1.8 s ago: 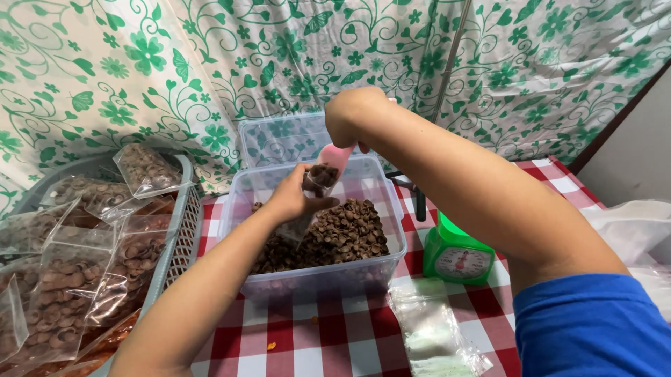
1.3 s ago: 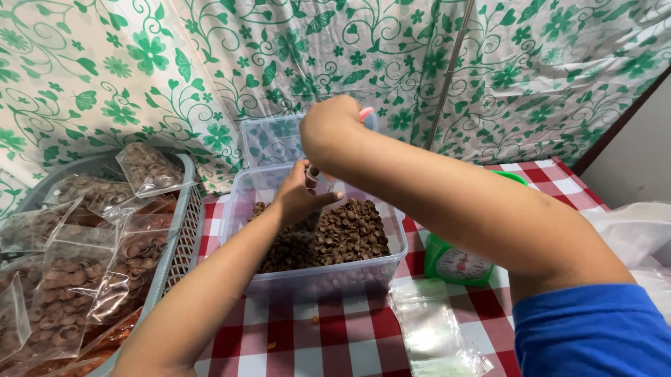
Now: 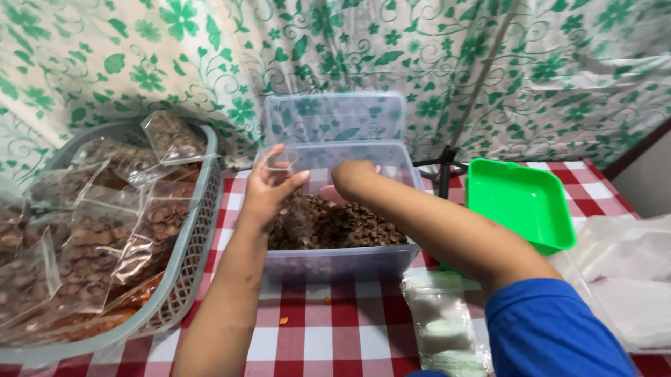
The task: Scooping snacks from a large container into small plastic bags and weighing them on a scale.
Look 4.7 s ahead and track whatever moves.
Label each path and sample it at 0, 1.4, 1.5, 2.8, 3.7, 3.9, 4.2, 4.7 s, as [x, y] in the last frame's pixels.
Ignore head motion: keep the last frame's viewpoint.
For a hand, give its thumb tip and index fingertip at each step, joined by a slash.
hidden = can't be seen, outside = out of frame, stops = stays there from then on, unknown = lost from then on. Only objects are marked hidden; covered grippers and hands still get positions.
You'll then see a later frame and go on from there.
pink plastic scoop: [335, 193] [319, 184] [323, 180] [371, 149] [351, 154] [349, 158] [349, 156] [369, 205]
clear zip bag of brown snacks: [290, 205] [275, 211] [278, 209] [325, 201] [328, 192] [329, 197] [328, 194] [304, 156]
left hand: [308, 175]/[281, 147] [293, 193]/[260, 157] [297, 193]/[263, 154] [361, 195]/[341, 158] [364, 181]/[340, 149] [369, 182]/[340, 149] [365, 179]/[337, 147] [333, 147]/[301, 112]
right hand: [346, 184]/[346, 185] [344, 180]/[345, 189] [349, 177]/[349, 185] [397, 139]/[412, 149] [354, 134]/[356, 122] [353, 122]/[346, 120] [350, 123]/[348, 122] [356, 210]/[385, 199]

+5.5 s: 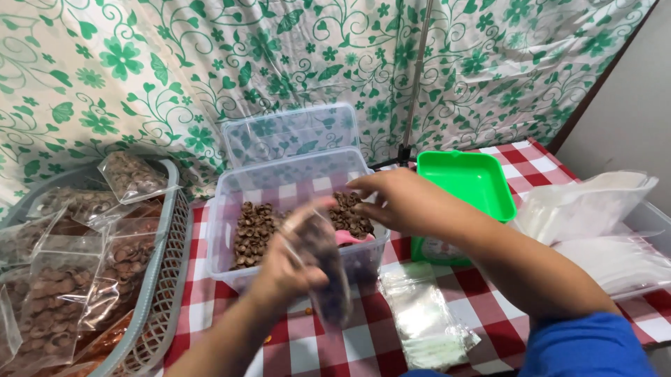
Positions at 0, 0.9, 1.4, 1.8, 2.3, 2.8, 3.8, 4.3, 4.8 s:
clear zip bag of brown snacks: [320, 267] [364, 295] [365, 295] [365, 296] [377, 295] [466, 149] [462, 159] stops
left hand: [329, 286]/[328, 201] [388, 325]/[356, 275] [385, 320]/[364, 274] [383, 323]/[369, 288] [377, 331]/[362, 280] [364, 310]/[359, 279] [371, 308]/[367, 286] [373, 303]/[373, 291] [373, 302]/[373, 292]
right hand: [359, 208]/[351, 191] [386, 327]/[374, 286] [384, 307]/[392, 297] [384, 304]/[389, 295] [392, 293]/[399, 285] [485, 128]/[497, 124] [530, 227]/[558, 215] [519, 243]/[535, 235] [467, 149]/[507, 110]

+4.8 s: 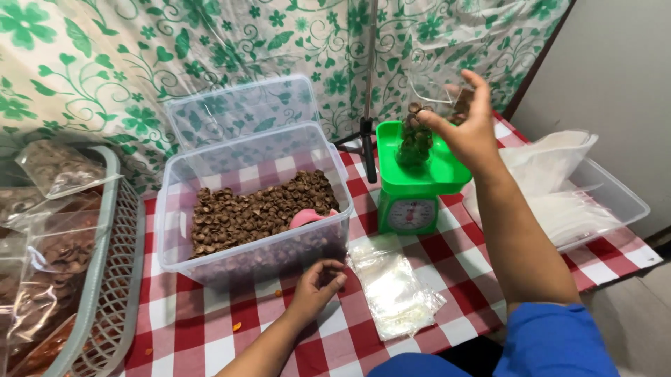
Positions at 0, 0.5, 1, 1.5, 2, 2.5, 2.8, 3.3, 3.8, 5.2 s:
clear zip bag of brown snacks: [419, 128] [418, 183] [329, 273] [327, 278] [323, 280] [322, 282] [321, 283] [323, 278] [349, 283] [294, 299]
left hand: [343, 278]/[342, 268] [346, 293]/[342, 273] [348, 300]/[341, 267] [323, 277]/[323, 270] [314, 275]/[317, 275] [314, 276]/[317, 276] [313, 278]/[316, 277] [332, 289]/[324, 266] [352, 314]/[338, 283] [283, 319]/[250, 292]
right hand: [423, 115]/[461, 73] [436, 175]/[439, 131] [331, 285]/[319, 259] [327, 271]/[323, 268] [322, 277]/[322, 271] [320, 276]/[324, 271] [321, 277]/[323, 273] [327, 275]/[329, 270] [377, 268]/[380, 270] [344, 278]/[339, 263]

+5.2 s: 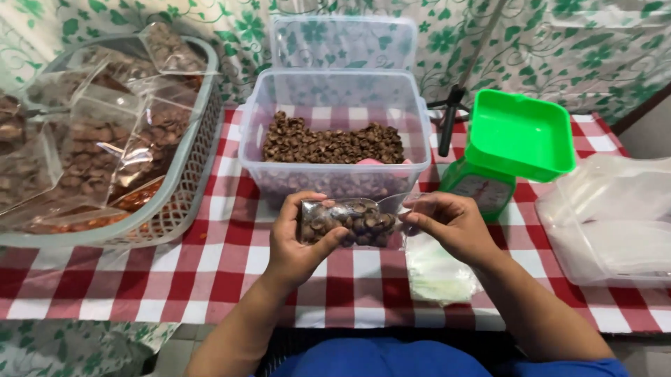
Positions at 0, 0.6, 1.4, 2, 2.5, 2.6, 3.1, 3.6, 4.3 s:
clear zip bag of brown snacks: [354, 222] [193, 140] [99, 57] [106, 67] stops
empty clear zip bag: [437, 262] [437, 262] [437, 262] [437, 262] [437, 262] [437, 262] [439, 258] [439, 256] [444, 244]
left hand: [345, 232]/[320, 200] [178, 251]/[162, 213] [122, 256]/[117, 232] [223, 249]/[216, 223] [356, 282]/[359, 258] [361, 278]/[365, 257] [399, 258]/[403, 240] [419, 239]/[425, 210] [430, 236]/[434, 209]
right hand: [405, 220]/[404, 206] [240, 122]/[233, 98] [109, 44]/[148, 13] [420, 245]/[391, 201] [434, 224]/[422, 205] [430, 228]/[421, 207] [427, 226]/[423, 217] [425, 226]/[420, 216] [434, 222]/[432, 220]

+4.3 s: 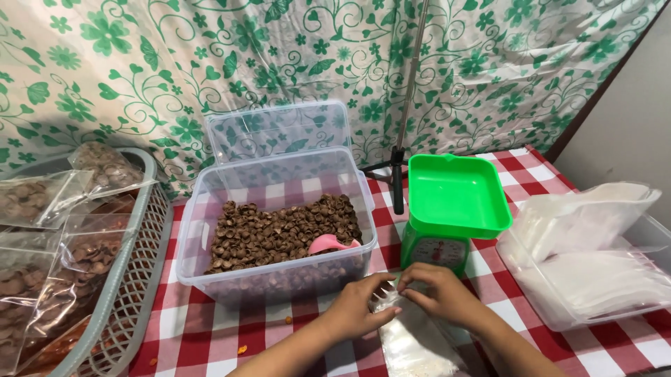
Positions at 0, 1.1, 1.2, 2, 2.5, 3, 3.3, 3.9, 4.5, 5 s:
empty clear zip bag: [407, 330] [380, 336] [378, 337] [326, 326] [335, 324] [323, 300] [330, 284] [332, 274] [330, 282] [328, 285]
left hand: [398, 311]/[397, 279] [383, 366]/[377, 290] [388, 370]/[375, 288] [369, 338]/[366, 297] [328, 322]/[323, 295] [324, 337]/[262, 289] [298, 317]/[266, 265] [281, 291]/[267, 255] [270, 275]/[264, 271] [270, 277]/[269, 277]
right hand: [400, 293]/[397, 291] [393, 347]/[392, 343] [399, 345]/[375, 341] [361, 347]/[350, 325] [379, 341]/[363, 300] [385, 323]/[371, 285] [380, 307]/[368, 265] [375, 301]/[364, 260] [374, 306]/[361, 266] [374, 306]/[361, 265]

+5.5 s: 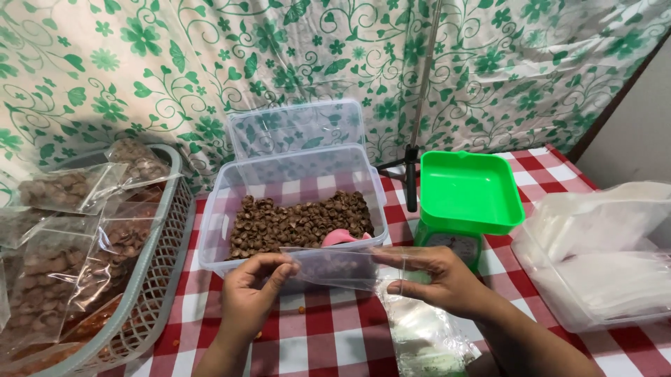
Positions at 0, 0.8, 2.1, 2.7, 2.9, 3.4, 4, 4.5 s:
left hand: [289, 268]/[291, 263] [283, 263]/[293, 263] [290, 268]/[289, 268] [293, 274]/[295, 273] [294, 277]/[297, 276] [295, 279]/[295, 284] [289, 274]/[291, 274] [287, 279]/[287, 283]

